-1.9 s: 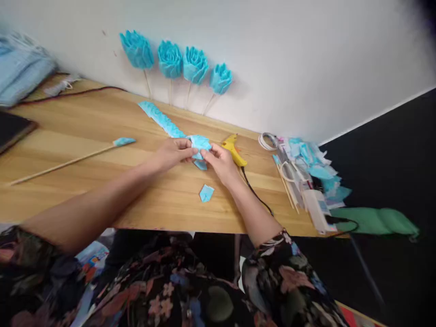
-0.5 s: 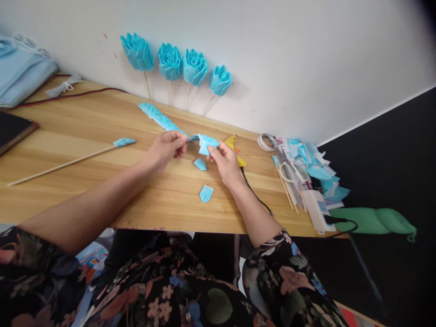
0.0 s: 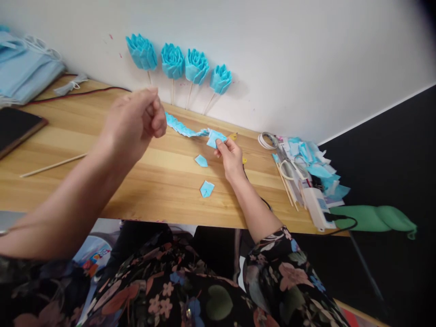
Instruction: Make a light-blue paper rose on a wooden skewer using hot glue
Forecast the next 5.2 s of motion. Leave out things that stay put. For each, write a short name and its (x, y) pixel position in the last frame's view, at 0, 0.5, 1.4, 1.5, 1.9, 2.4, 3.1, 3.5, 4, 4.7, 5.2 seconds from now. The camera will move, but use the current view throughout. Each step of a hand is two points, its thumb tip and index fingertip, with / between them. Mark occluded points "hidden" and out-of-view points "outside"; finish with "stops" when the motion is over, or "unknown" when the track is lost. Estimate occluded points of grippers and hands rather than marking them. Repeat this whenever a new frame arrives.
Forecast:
right hand: (214, 136)/(217, 147) (210, 138)/(213, 149) (208, 142)/(207, 154) (203, 146)/(206, 155) (210, 141)/(206, 155) (208, 142)/(208, 155) (214, 140)/(207, 154) (204, 147)/(206, 156) (216, 138)/(207, 159) (224, 132)/(211, 152) (209, 147)/(209, 143)

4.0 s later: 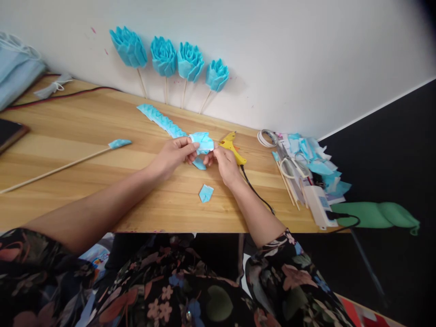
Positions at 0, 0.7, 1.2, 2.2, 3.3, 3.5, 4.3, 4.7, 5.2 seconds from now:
left hand: (203, 144)/(193, 153) (201, 138)/(190, 150) (204, 145)/(191, 155) (200, 144)/(195, 152) (202, 146)/(194, 155) (202, 147)/(195, 156) (198, 137)/(197, 149) (198, 142)/(195, 149) (201, 144)/(197, 153)
right hand: (214, 139)/(205, 161) (222, 133)/(208, 153) (206, 148)/(207, 145) (200, 152)/(202, 149) (203, 151)/(204, 151) (207, 150)/(206, 151) (212, 149)/(198, 148) (210, 148)/(202, 145) (204, 147)/(204, 153)

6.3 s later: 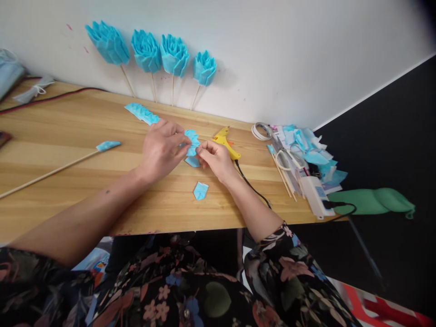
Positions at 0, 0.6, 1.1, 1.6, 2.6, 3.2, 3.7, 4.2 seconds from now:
light-blue paper petal strip: (153, 118) (160, 123) (165, 129) stops
left hand: (188, 141)/(188, 146) (179, 128)/(180, 141) (190, 141)/(185, 148) (188, 141)/(186, 149) (192, 142)/(184, 151) (191, 146)/(185, 147) (193, 148)/(188, 150) (195, 141)/(189, 151)
right hand: (191, 147)/(198, 153) (196, 143)/(201, 150) (196, 148)/(199, 142) (195, 148)/(192, 148) (196, 148)/(188, 152) (201, 143)/(195, 141) (195, 147)/(196, 153) (191, 144)/(201, 155)

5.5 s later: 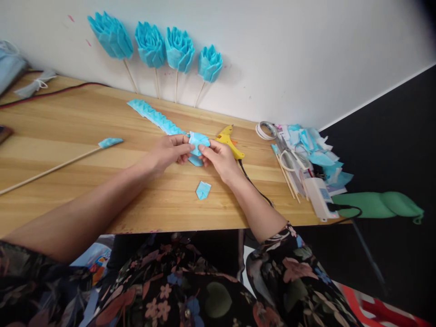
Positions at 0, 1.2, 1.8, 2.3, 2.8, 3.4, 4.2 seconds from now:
light-blue paper petal strip: (171, 128) (169, 126) (170, 125) (172, 127) (169, 127) (170, 127) (159, 120)
left hand: (198, 146)/(189, 150) (196, 147)/(193, 155) (195, 147)/(192, 150) (199, 147)/(189, 152) (196, 146)/(187, 151) (197, 144)/(188, 149) (186, 130)/(175, 136)
right hand: (195, 142)/(200, 153) (200, 139)/(204, 153) (194, 139)/(201, 151) (196, 139)/(202, 150) (194, 144)/(200, 153) (194, 148)/(201, 152) (229, 150)/(232, 145)

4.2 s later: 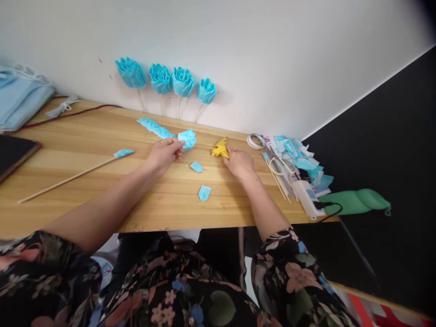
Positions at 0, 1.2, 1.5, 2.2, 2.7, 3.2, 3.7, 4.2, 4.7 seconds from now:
right hand: (225, 158)/(227, 154) (211, 155)/(208, 170) (210, 154)/(209, 170) stops

